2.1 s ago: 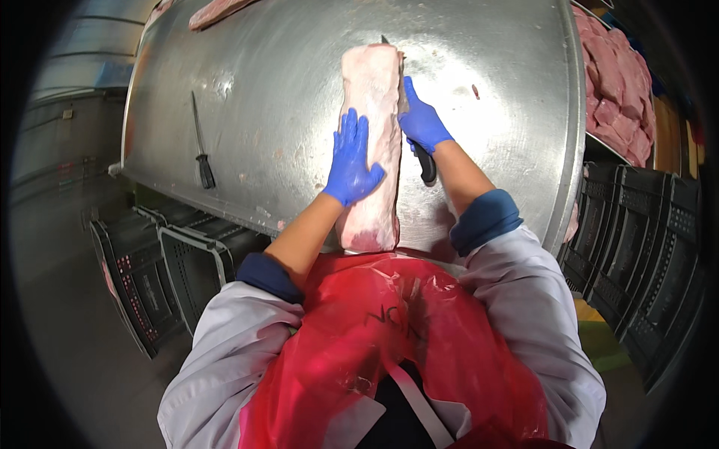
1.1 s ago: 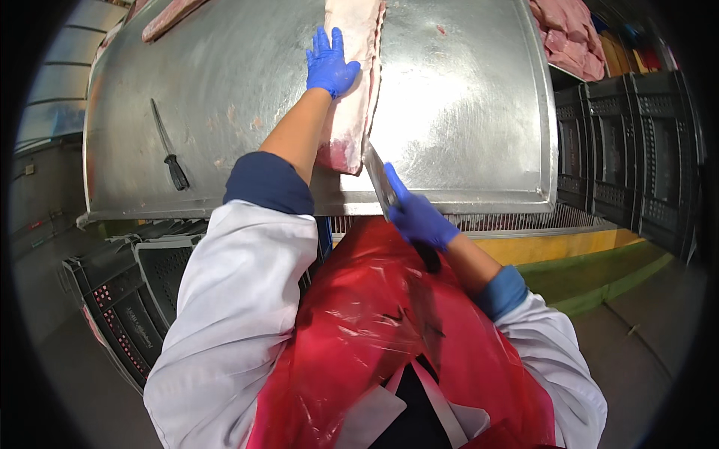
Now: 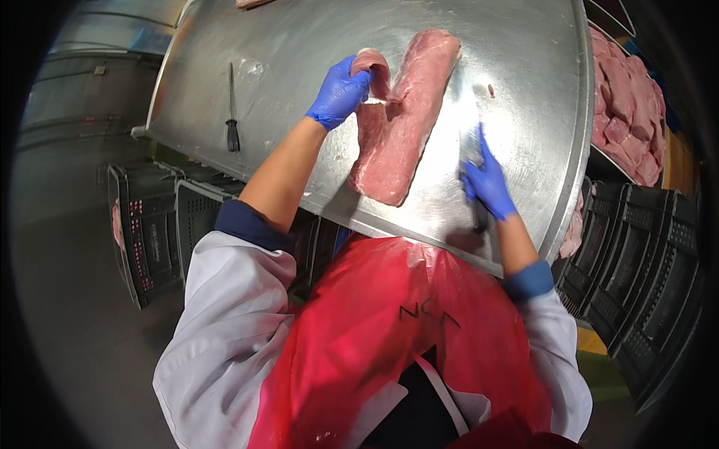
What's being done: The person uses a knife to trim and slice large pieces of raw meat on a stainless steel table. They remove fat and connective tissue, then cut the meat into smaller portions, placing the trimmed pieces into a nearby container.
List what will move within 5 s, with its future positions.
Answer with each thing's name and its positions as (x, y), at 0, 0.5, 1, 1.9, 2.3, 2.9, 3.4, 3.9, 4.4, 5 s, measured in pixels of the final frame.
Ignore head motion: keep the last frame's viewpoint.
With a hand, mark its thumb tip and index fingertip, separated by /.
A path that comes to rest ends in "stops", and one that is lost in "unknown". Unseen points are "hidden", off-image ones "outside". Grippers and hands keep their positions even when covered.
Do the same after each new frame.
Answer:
large black-handled knife: (475, 163) (390, 178) (352, 195) (537, 225) (541, 229) (517, 139) (510, 147) (554, 214) (501, 140) (482, 124)
long pork loin: (409, 118) (409, 118) (409, 118) (364, 92) (423, 122) (435, 113) (434, 114) (432, 115) (426, 117) (426, 117)
ragged pink meat strip: (374, 84) (391, 79) (147, 197) hidden hidden hidden hidden hidden hidden hidden
left hand: (374, 76)/(380, 74) (379, 58)/(384, 52) (90, 237)/(94, 216) (341, 109)/(337, 110) (412, 146)/(418, 105) (418, 134)/(425, 100) (417, 135)/(428, 104) (512, 145)/(505, 124) (500, 96)/(490, 96) (505, 72)/(501, 75)
right hand: (465, 164)/(479, 127) (384, 179)/(377, 146) (368, 211)/(349, 172) (528, 237)/(554, 214) (531, 240)/(558, 222) (505, 145)/(535, 127) (495, 157)/(525, 138) (536, 228)/(569, 215) (499, 160)/(510, 125) (482, 130)/(487, 97)

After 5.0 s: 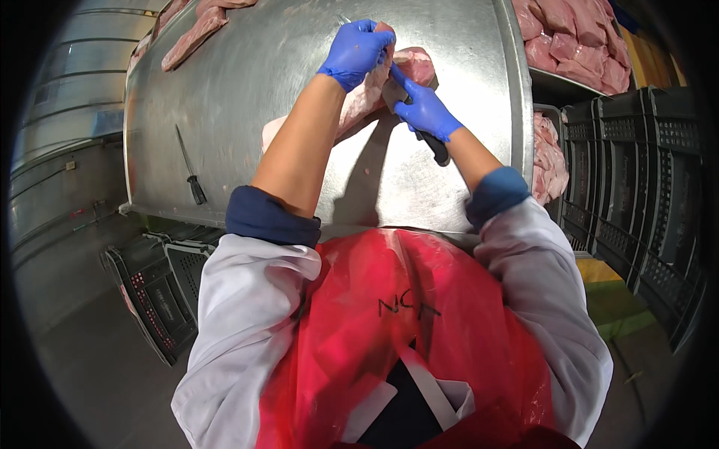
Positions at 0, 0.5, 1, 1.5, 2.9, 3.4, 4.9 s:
large black-handled knife: (398, 99) (388, 148) (348, 128) (319, 175) (362, 156) (294, 167) (311, 156)
long pale fat strip: (383, 54) (344, 72) (356, 88) (295, 122) hidden hidden hidden
left hand: (392, 39)/(389, 43) (349, 19)/(351, 26) (424, 41)/(419, 49) (328, 36)/(326, 51) (296, 199)/(288, 195) (282, 234)/(274, 234) (304, 171)/(305, 167)
right hand: (398, 105)/(394, 69) (395, 165)/(390, 122) (348, 144)/(350, 125) (321, 185)/(320, 146) (390, 169)/(361, 138) (318, 174)/(293, 155) (336, 163)/(306, 146)

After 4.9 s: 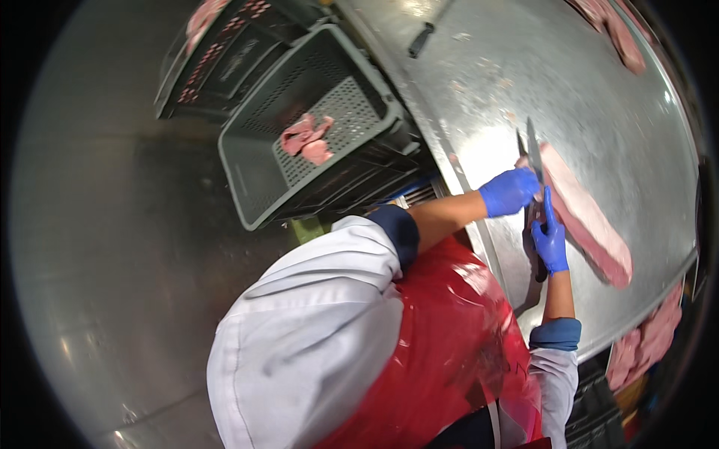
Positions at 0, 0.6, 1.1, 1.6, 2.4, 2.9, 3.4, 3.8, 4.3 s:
large black-handled knife: (539, 191) (507, 203) (614, 286) (604, 290) (592, 340) (616, 264) (591, 275) (594, 266) (592, 254)
long pork loin: (579, 216) (579, 216) (579, 216) (575, 216) (566, 195) (557, 193) stops
small meat trimming: (525, 164) (518, 135) hidden hidden hidden hidden hidden hidden hidden
left hand: (530, 195)/(535, 197) (491, 132)/(494, 127) (334, 74)/(323, 57) (538, 183)/(556, 163) (621, 264)/(627, 248) (623, 242)/(619, 234) (631, 230)/(627, 224) (637, 233)/(632, 230) (646, 231)/(645, 229)
right hand: (539, 218)/(551, 187) (507, 220)/(516, 189) (608, 287)/(629, 288) (598, 292)/(616, 286) (588, 337)/(608, 339) (612, 269)/(627, 260) (586, 282)/(607, 262) (592, 269)/(611, 249) (589, 258)/(607, 237)

